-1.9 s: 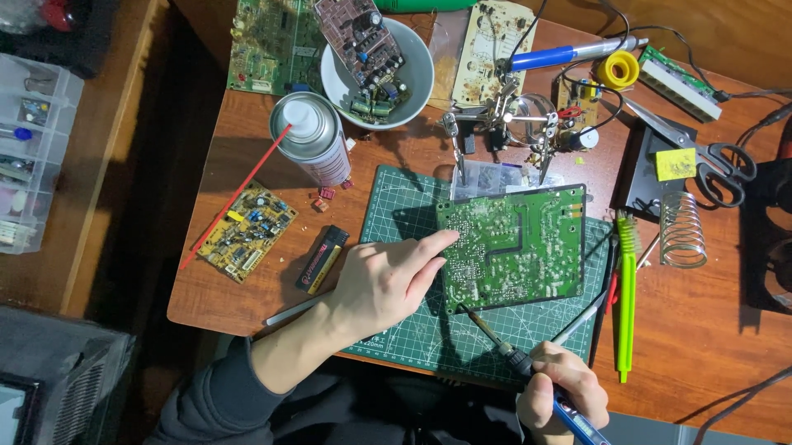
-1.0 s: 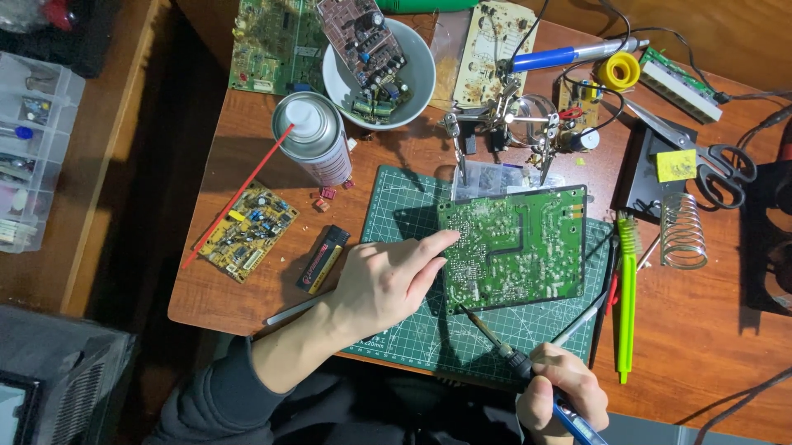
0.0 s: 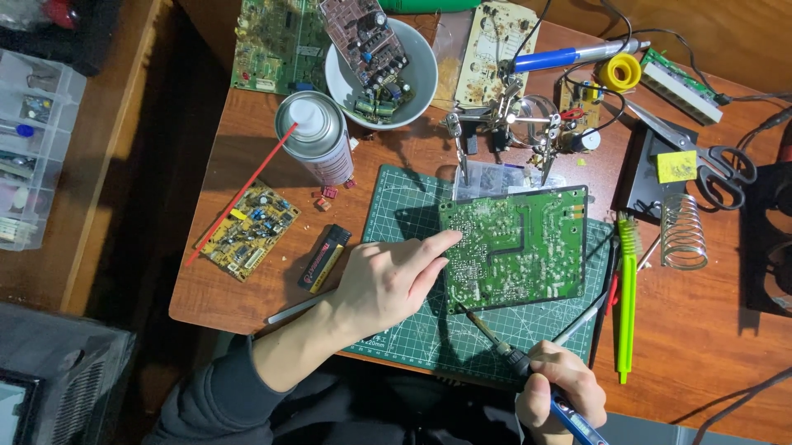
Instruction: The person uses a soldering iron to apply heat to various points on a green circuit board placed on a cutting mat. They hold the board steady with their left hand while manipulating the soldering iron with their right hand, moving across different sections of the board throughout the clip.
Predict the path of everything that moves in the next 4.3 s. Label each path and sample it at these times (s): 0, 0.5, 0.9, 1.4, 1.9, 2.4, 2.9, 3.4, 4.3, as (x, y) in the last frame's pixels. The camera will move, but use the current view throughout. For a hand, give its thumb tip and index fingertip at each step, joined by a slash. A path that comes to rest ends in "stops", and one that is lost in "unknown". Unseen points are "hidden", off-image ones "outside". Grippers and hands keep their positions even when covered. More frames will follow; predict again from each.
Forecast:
blue-handled soldering iron: (533, 375) (536, 376) (539, 376) (542, 376) (540, 374) (568, 385) (565, 391) (594, 400) (612, 410)
left hand: (443, 260)/(458, 235) (444, 259)/(458, 236) (444, 259)/(457, 236) (444, 258)/(457, 235) (444, 258)/(458, 235) (443, 259)/(458, 236) (442, 257)/(455, 232) (441, 257)/(449, 232) (406, 235)/(448, 227)
right hand: (540, 374)/(538, 369) (546, 376)/(544, 372) (548, 372)/(546, 368) (552, 373)/(546, 369) (551, 374)/(546, 370) (591, 383)/(582, 377) (572, 381)/(570, 389) (612, 390)/(603, 398) (632, 403)/(617, 410)

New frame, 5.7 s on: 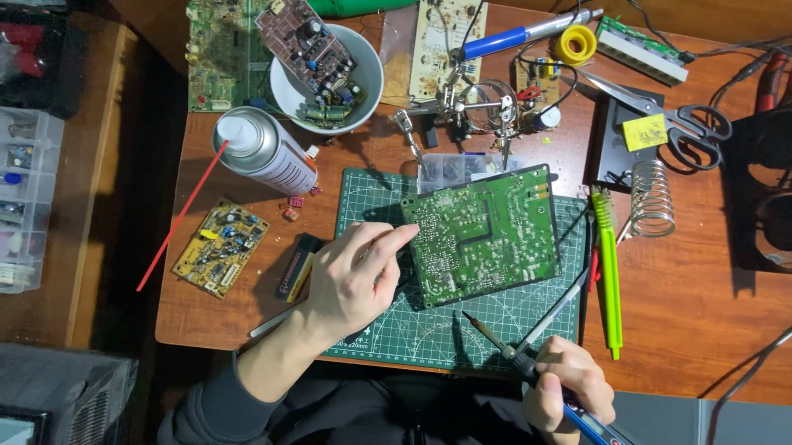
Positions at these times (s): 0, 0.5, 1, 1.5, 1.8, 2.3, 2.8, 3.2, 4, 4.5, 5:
blue-handled soldering iron: (540, 377) (520, 370) (513, 363) stops
left hand: (385, 241)/(410, 229) (398, 246)/(411, 227) stops
right hand: (549, 372)/(544, 377) (533, 368)/(525, 368) (529, 357)/(520, 359) (529, 363)/(521, 361) (529, 362)/(522, 359) (531, 359)/(525, 357) (531, 360)/(525, 356) (526, 360)/(519, 354) (520, 362)/(517, 355) (522, 364)/(517, 356) (527, 364)/(523, 361)

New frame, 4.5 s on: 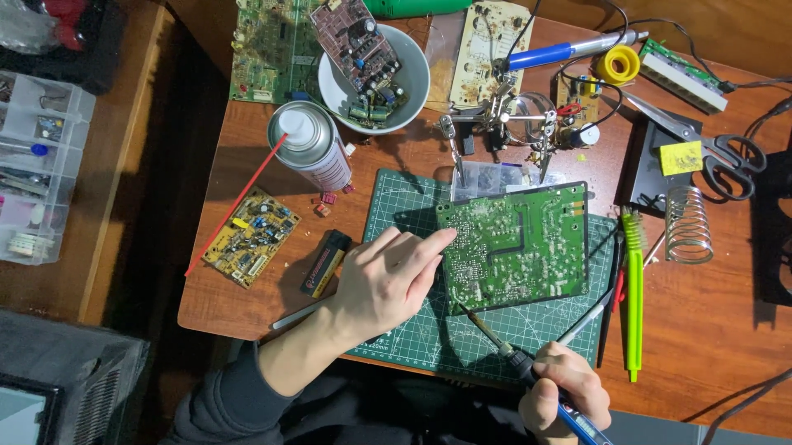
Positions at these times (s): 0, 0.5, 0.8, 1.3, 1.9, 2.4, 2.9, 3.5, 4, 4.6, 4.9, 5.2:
blue-handled soldering iron: (535, 376) (536, 376) (534, 374) (538, 375) (539, 374) (539, 375) (539, 372) (558, 369) stops
right hand: (549, 379)/(541, 370) (553, 379)/(546, 376) (546, 374)/(539, 366) (552, 376)/(544, 367) (555, 376)/(546, 367) (554, 373)/(544, 364) (557, 372)/(547, 361) (566, 381)/(551, 347) (556, 358)/(556, 355) stops

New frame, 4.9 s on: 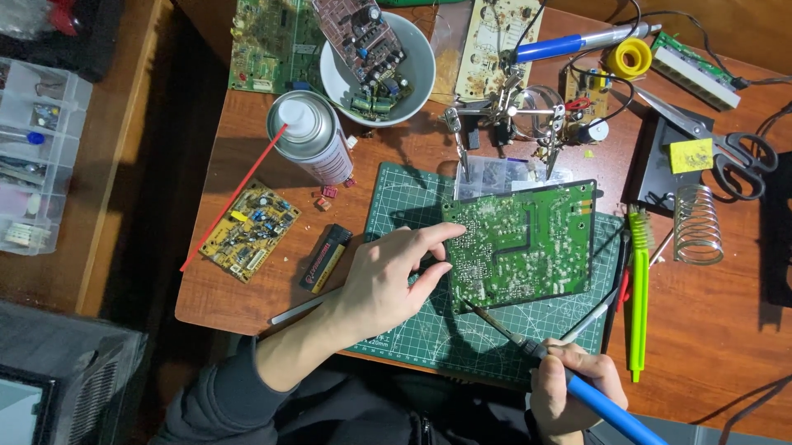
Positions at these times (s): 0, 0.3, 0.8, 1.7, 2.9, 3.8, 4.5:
right hand: (554, 356)/(559, 357) (559, 356)/(561, 358) (557, 361)/(562, 361) (555, 364)/(557, 361) (555, 367)/(554, 367) (550, 368)/(553, 367) (550, 374)/(554, 374)

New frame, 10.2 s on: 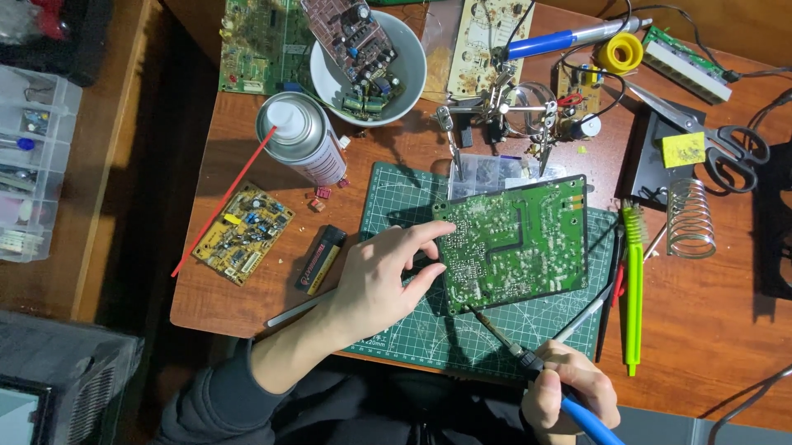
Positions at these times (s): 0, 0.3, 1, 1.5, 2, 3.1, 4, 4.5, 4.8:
right hand: (554, 370)/(554, 377) (552, 371)/(554, 376) (550, 360)/(551, 366) (545, 365)/(550, 366) (541, 371)/(546, 367) (536, 370)/(542, 365) stops

